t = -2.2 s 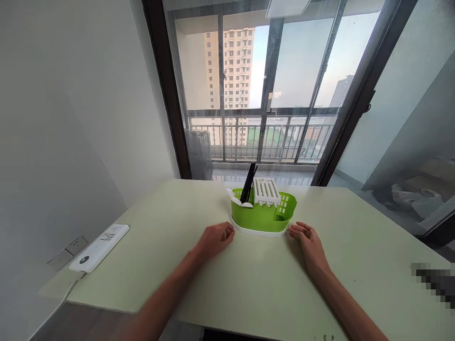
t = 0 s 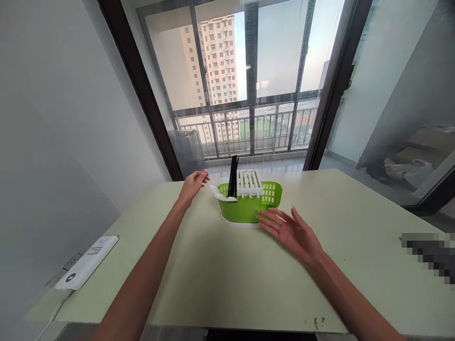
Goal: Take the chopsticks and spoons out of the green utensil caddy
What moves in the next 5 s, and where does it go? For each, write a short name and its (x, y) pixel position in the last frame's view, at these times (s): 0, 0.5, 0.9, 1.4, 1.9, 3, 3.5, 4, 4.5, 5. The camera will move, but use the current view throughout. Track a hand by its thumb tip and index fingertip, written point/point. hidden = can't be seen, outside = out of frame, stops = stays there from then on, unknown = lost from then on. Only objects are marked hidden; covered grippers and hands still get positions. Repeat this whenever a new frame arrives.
bunch of black chopsticks: (233, 180) (233, 180) (233, 179) (230, 179) (215, 155) (150, 235) (149, 243) (150, 246) (160, 222) (160, 222)
left hand: (208, 170)/(209, 177) (242, 172)/(235, 167) (242, 168)/(233, 173) (235, 164)/(233, 171) (212, 134)/(211, 140) (172, 212)/(163, 213) (173, 222)/(166, 220) (177, 224)/(170, 221) (202, 186)/(203, 181) (239, 201)/(232, 196)
right hand: (293, 207)/(270, 211) (291, 207)/(271, 210) (288, 207)/(273, 210) (284, 209)/(272, 212) (279, 213)/(270, 213) (276, 215)/(275, 220) (272, 217)/(273, 225) stops

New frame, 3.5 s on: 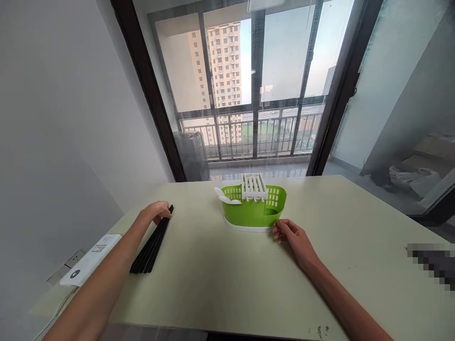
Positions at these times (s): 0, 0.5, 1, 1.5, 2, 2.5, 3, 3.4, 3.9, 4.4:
bunch of white spoons: (227, 199) (227, 199) (227, 199) (227, 199) (233, 200) (232, 198) (231, 190) (228, 185) (201, 171) (181, 222)
left hand: (176, 222)/(170, 220) (180, 224)/(173, 221) (207, 187)/(207, 183) (244, 203)/(236, 199) (242, 202)/(235, 198) (231, 199)/(234, 197) (233, 191)/(233, 189) (225, 173)/(226, 169) (193, 159)/(192, 166) (186, 207)/(180, 209)

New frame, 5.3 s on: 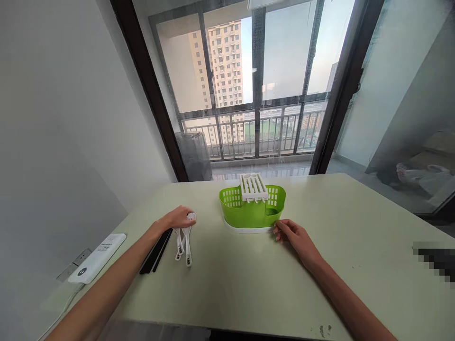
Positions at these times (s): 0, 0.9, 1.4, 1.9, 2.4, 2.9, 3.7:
green utensil caddy: (252, 207) (252, 207) (252, 207) (251, 204) (214, 189) (188, 187) (184, 188)
left hand: (193, 221)/(187, 221) (197, 216)/(194, 215) (226, 175)/(230, 173) (274, 198)/(271, 182) (214, 178)/(215, 170) (185, 177)/(186, 169) (256, 232)/(253, 216)
right hand: (277, 221)/(276, 229) (276, 221)/(275, 229) (276, 221)/(274, 229) (283, 218)/(278, 221) (291, 212)/(280, 214) (290, 213)/(279, 215) (265, 236)/(263, 222)

